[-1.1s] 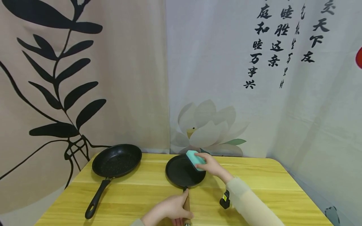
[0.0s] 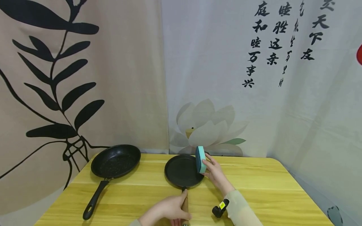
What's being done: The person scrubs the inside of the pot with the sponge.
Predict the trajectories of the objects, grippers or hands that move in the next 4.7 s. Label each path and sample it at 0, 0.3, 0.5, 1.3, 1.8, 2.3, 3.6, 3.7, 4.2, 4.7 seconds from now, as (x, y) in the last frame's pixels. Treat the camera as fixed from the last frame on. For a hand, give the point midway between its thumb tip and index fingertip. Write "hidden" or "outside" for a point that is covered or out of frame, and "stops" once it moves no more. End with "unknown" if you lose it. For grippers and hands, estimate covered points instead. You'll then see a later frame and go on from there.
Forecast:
teal sponge: (200, 159) (204, 160) (210, 161) (231, 163) (238, 162) (239, 161) (235, 160) (233, 158) (219, 152) (200, 150)
flat black pan with wooden handle: (184, 173) (188, 174) (193, 175) (212, 176) (218, 173) (222, 170) stops
left hand: (186, 201) (190, 202) (195, 204) (218, 205) (225, 202) (229, 198) (210, 185) (204, 187) (172, 184) (130, 170)
right hand: (201, 156) (205, 157) (210, 158) (232, 159) (241, 159) (242, 158) (237, 157) (234, 155) (219, 148) (198, 146)

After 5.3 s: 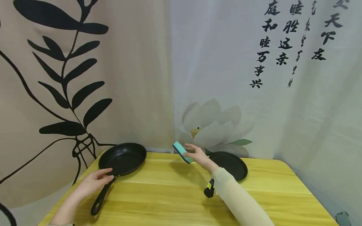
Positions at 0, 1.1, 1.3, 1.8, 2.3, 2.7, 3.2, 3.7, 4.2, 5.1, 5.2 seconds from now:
teal sponge: (183, 152) (151, 161) (148, 161) (148, 160) (154, 161) (162, 162) (176, 164) (190, 166) (195, 166) (189, 168) (188, 169)
deep frying pan with black handle: (122, 161) (121, 161) (121, 161) (123, 161) (130, 162) (140, 163) (155, 164) (168, 166) (173, 166) stops
left hand: (109, 172) (108, 184) (109, 184) (112, 185) (121, 185) (132, 187) (147, 190) (163, 191) (169, 191) stops
right hand: (180, 149) (148, 160) (145, 161) (145, 162) (151, 164) (159, 165) (173, 167) (188, 169) (193, 169) (186, 168) (185, 168)

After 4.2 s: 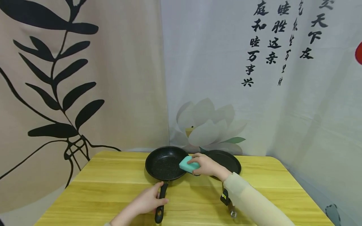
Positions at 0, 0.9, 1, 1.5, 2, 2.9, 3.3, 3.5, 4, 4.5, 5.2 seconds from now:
teal sponge: (189, 165) (183, 167) (181, 168) (179, 170) (175, 172) (169, 172) (165, 172) (163, 171) (160, 169) (157, 167) (156, 163)
right hand: (186, 168) (180, 167) (179, 167) (175, 169) (168, 172) (161, 171) (157, 169) (155, 168) (152, 164) (150, 160) (150, 157)

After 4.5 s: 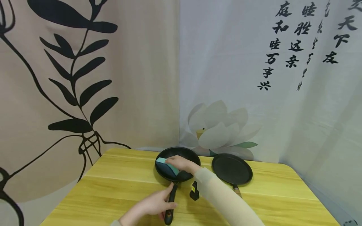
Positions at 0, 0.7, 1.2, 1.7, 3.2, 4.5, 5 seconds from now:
teal sponge: (167, 167) (167, 163) (168, 159) (171, 155) (187, 160) (191, 163) (196, 166)
right hand: (161, 160) (161, 157) (163, 153) (167, 153) (183, 163) (186, 165) (190, 167)

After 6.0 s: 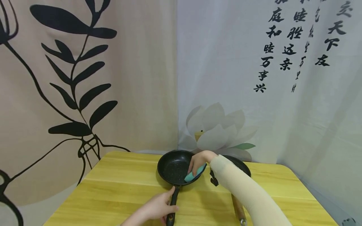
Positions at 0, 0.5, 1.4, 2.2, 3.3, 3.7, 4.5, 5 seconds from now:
teal sponge: (195, 174) (192, 176) (187, 177) (182, 176) (172, 173) (170, 172) (168, 166) (172, 162)
right hand: (187, 175) (182, 176) (178, 175) (172, 173) (164, 167) (162, 166) (161, 159) (166, 155)

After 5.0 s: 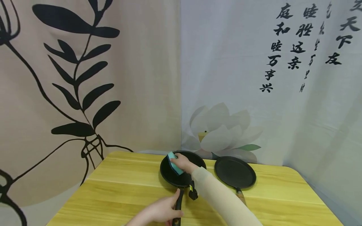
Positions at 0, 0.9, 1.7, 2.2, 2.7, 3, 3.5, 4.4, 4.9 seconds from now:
teal sponge: (175, 163) (182, 165) (187, 168) (190, 170) (189, 172) (188, 173) (187, 175) (183, 178) (180, 178)
right hand: (169, 156) (174, 162) (178, 167) (181, 168) (180, 171) (180, 172) (179, 174) (176, 177) (175, 178)

